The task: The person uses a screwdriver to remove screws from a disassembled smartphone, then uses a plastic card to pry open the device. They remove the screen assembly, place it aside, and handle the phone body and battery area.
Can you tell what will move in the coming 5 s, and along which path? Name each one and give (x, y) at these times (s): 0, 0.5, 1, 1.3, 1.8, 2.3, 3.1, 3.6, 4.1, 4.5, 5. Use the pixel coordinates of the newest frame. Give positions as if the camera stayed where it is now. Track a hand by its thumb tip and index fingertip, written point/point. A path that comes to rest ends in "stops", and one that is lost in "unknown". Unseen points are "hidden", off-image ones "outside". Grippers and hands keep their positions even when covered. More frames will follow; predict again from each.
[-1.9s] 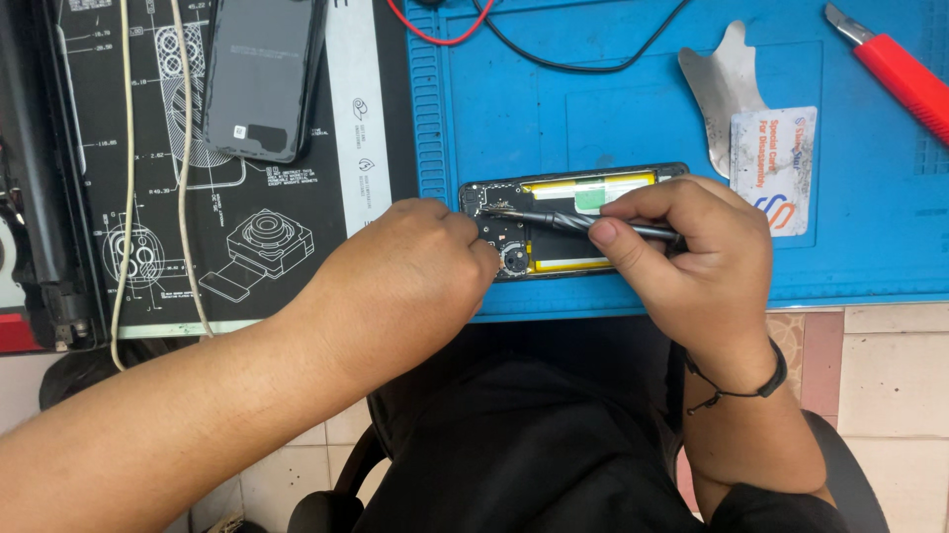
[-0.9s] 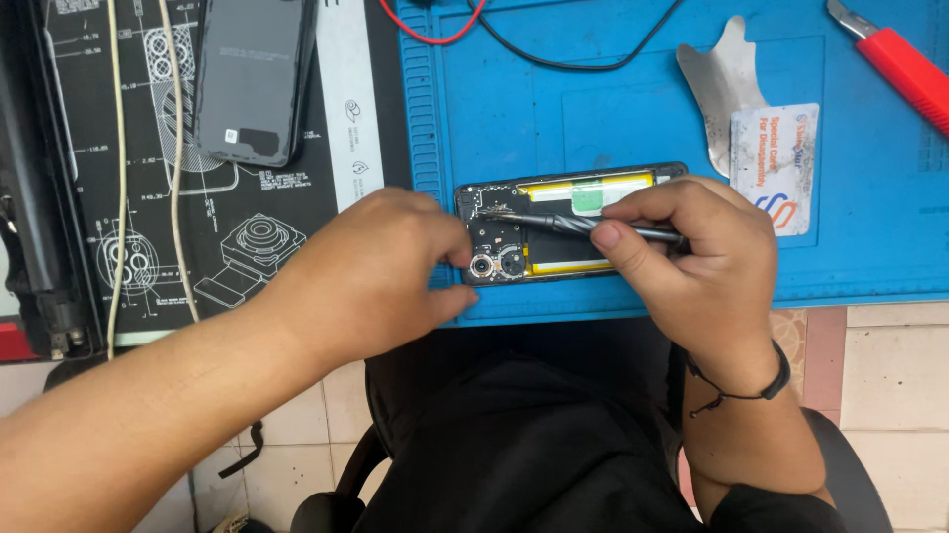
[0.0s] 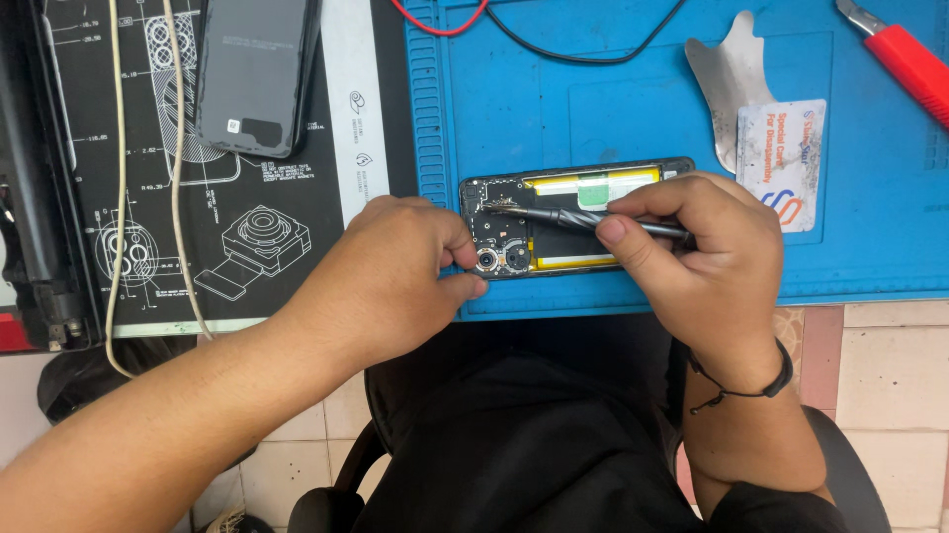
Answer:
silver precision screwdriver: (589, 221) (586, 221) (590, 222) (590, 221) (589, 222) (588, 223) (576, 241) (574, 230) (573, 229) (564, 251) (576, 223)
left hand: (482, 287)/(460, 268) (458, 275)/(454, 255) (482, 285)/(488, 274) (482, 287)/(487, 276) (484, 276)/(490, 264) (485, 277)/(495, 260) (489, 235)/(492, 204) (464, 294)/(464, 292) (475, 295)/(474, 291) (491, 266)/(491, 236) (484, 251)/(488, 215)
right hand: (601, 221)/(626, 207) (595, 222)/(624, 207) (601, 221)/(629, 210) (599, 223)/(626, 212) (599, 221)/(627, 210) (596, 224)/(625, 210) (580, 251)/(605, 221) (584, 234)/(609, 214) (581, 236)/(606, 216) (570, 262)/(592, 233) (592, 226)/(618, 214)

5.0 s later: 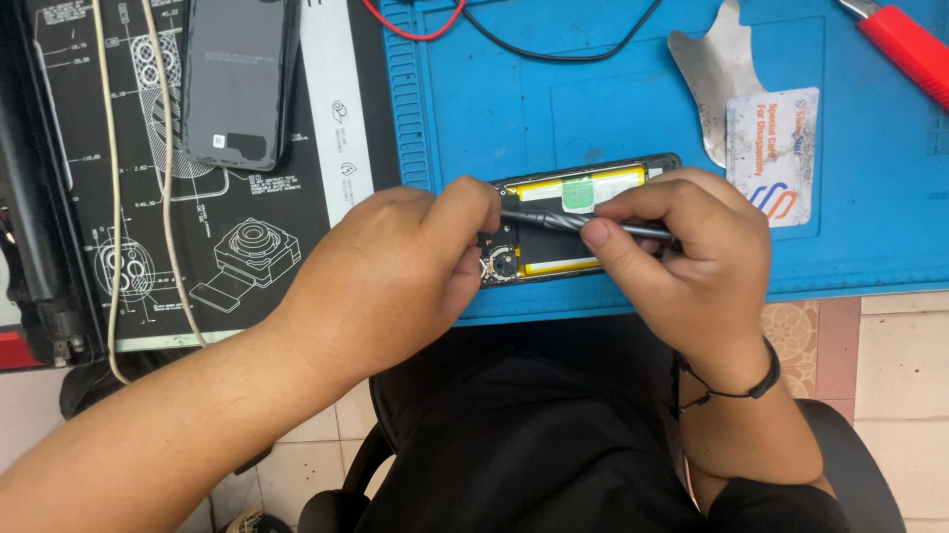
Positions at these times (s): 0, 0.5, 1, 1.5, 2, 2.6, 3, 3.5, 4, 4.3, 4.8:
opened black smartphone: (565, 221) (565, 221) (565, 221) (579, 215) (584, 211) (570, 207) (518, 183) (531, 177) (550, 200) (583, 211) (575, 212)
silver precision screwdriver: (569, 222) (573, 224) (584, 221) (601, 215) (577, 247) (542, 248) hidden hidden hidden (635, 200) (597, 224)
left hand: (475, 254)/(477, 218) (480, 255)/(479, 231) (469, 313)/(459, 247) (500, 291)/(489, 254) (509, 279)/(496, 237) (517, 278)/(501, 237) (512, 256)/(499, 235) (517, 275)/(496, 243) (520, 283)/(497, 230) (494, 254)/(481, 195) (469, 227)/(463, 175)
right hand: (586, 225)/(612, 212) (586, 223)/(612, 210) (592, 220)/(618, 210) (617, 205)/(644, 205) (597, 253)/(617, 240) (581, 253)/(597, 248) (592, 270)/(523, 236) (579, 269)/(478, 214) (617, 267)/(572, 236) (650, 221)/(669, 184) (610, 220)/(625, 211)

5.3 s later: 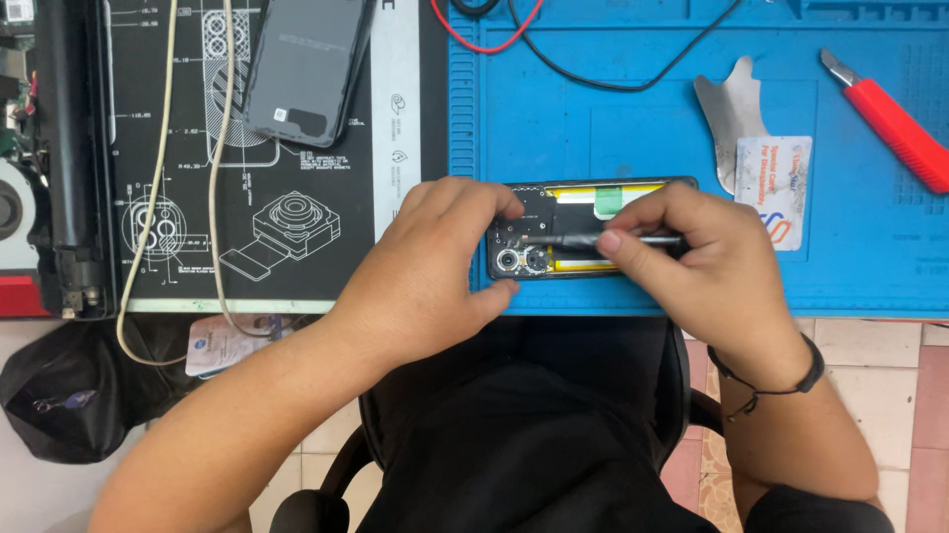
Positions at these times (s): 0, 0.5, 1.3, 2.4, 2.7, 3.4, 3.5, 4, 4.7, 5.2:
opened black smartphone: (593, 230) (594, 228) (591, 229) (597, 229) (598, 228) (593, 229) (593, 229) (595, 229) (599, 230) (598, 193)
silver precision screwdriver: (598, 241) (606, 241) (620, 252) (625, 235) (638, 228) (641, 250) (634, 265) (618, 267) (626, 269) hidden
left hand: (510, 291)/(513, 214) (509, 280)/(505, 215) (503, 300)/(478, 217) (529, 306)/(501, 244) (535, 293)/(520, 248) (524, 292)/(507, 242) (518, 294)/(501, 238) (517, 289)/(503, 240) (524, 288)/(510, 238) (507, 281)/(504, 227)
right hand: (607, 245)/(619, 230) (617, 238)/(630, 231) (632, 245)/(651, 237) (628, 233)/(656, 222) (656, 224)/(685, 213) (653, 248)/(683, 237) (643, 263)/(670, 249) (627, 268)/(652, 258) (635, 275)/(665, 261) (578, 306)/(562, 282)

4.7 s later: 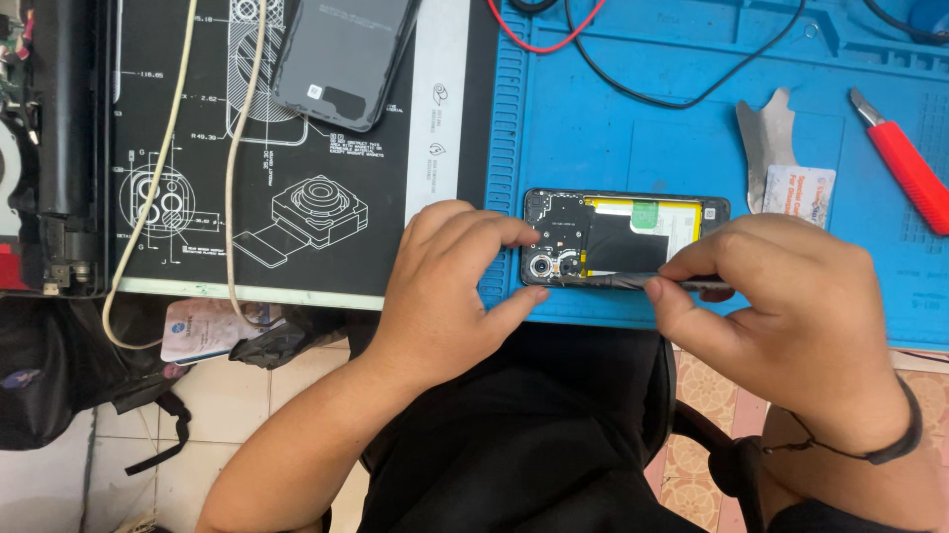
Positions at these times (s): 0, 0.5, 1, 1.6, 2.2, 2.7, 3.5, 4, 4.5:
opened black smartphone: (626, 241) (629, 204) (602, 229) (627, 239) stops
silver precision screwdriver: (645, 281) hidden hidden (647, 181) (731, 147) (684, 148) (700, 57) (708, 56) (708, 56)
left hand: (536, 292)/(528, 240) (519, 283)/(523, 229) (542, 289)/(533, 227) (539, 292)/(519, 198) (537, 296)/(510, 200) (514, 292)/(483, 204) (509, 294)/(488, 224) (517, 303)/(496, 238) (509, 302)/(487, 241)
right hand: (650, 287)/(681, 276) (597, 315)/(585, 290) (648, 319)/(617, 278) (659, 188)/(682, 165) (740, 154)/(756, 136) (684, 163)/(682, 138) (706, 65)/(706, 44) (740, 87)/(751, 64) (712, 209)/(789, 128)

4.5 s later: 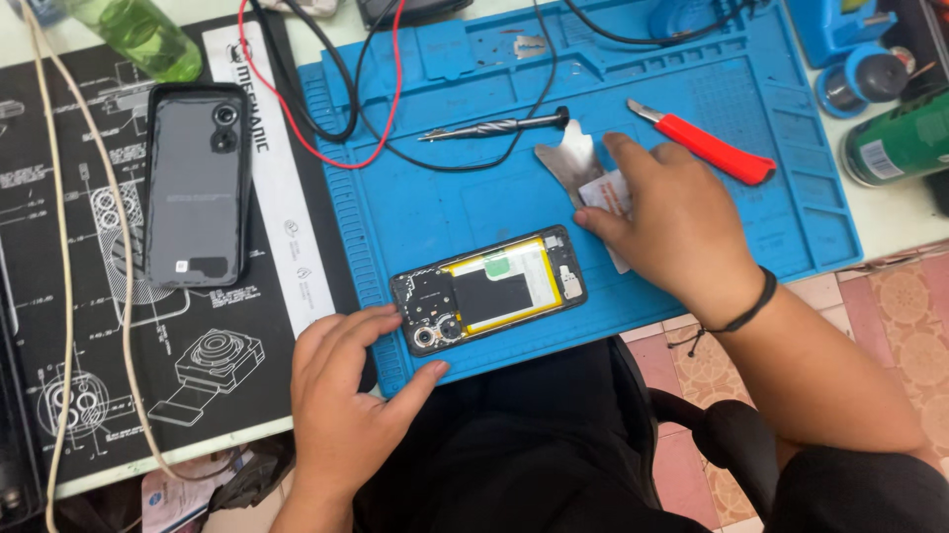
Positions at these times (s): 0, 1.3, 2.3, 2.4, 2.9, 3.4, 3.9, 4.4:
opened black smartphone: (489, 290) (489, 290) (386, 212) (354, 215) (379, 259) (405, 266) (417, 262) (429, 259)
white printed plastic card: (608, 207) (771, 91) stops
left hand: (435, 366)/(394, 322) (432, 366)/(384, 318) (391, 237)/(390, 199) (346, 229)/(347, 186) (403, 291)/(376, 209) (450, 295)/(408, 218) (460, 280)/(408, 219) (465, 272)/(418, 219)
right hand: (584, 221)/(611, 137) (603, 270)/(589, 183) (528, 257)/(506, 243) (498, 298)/(473, 275) (469, 362)/(461, 343) (494, 362)/(496, 347) (498, 332)/(495, 323) outside

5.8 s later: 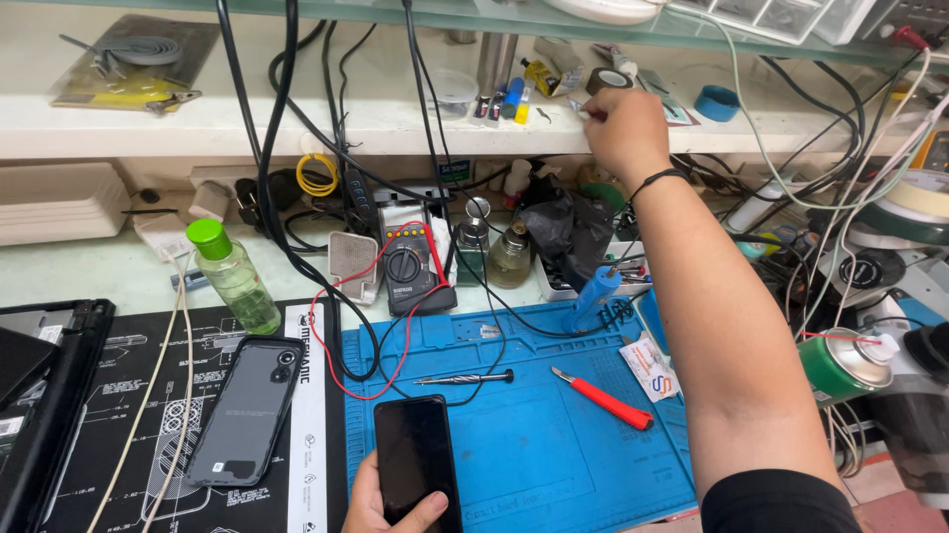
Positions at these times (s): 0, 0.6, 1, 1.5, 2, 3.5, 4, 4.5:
opened black smartphone: (417, 465) (425, 468) (437, 472) (438, 473) (428, 474) (430, 528) (432, 517) (424, 508)
small blue tube: (513, 98) (514, 101) (538, 103) (528, 107) (528, 107) hidden hidden hidden
left hand: (443, 490)/(408, 432) (449, 495)/(417, 441) (457, 501)/(423, 440) (463, 496)/(428, 438) (459, 488)/(417, 440) outside/(420, 487) outside/(424, 474) outside/(417, 470)
right hand: (591, 119)/(586, 108) (516, 121)/(512, 90) (560, 119)/(546, 102) (553, 100)/(555, 94) (619, 113)/(635, 98) unknown

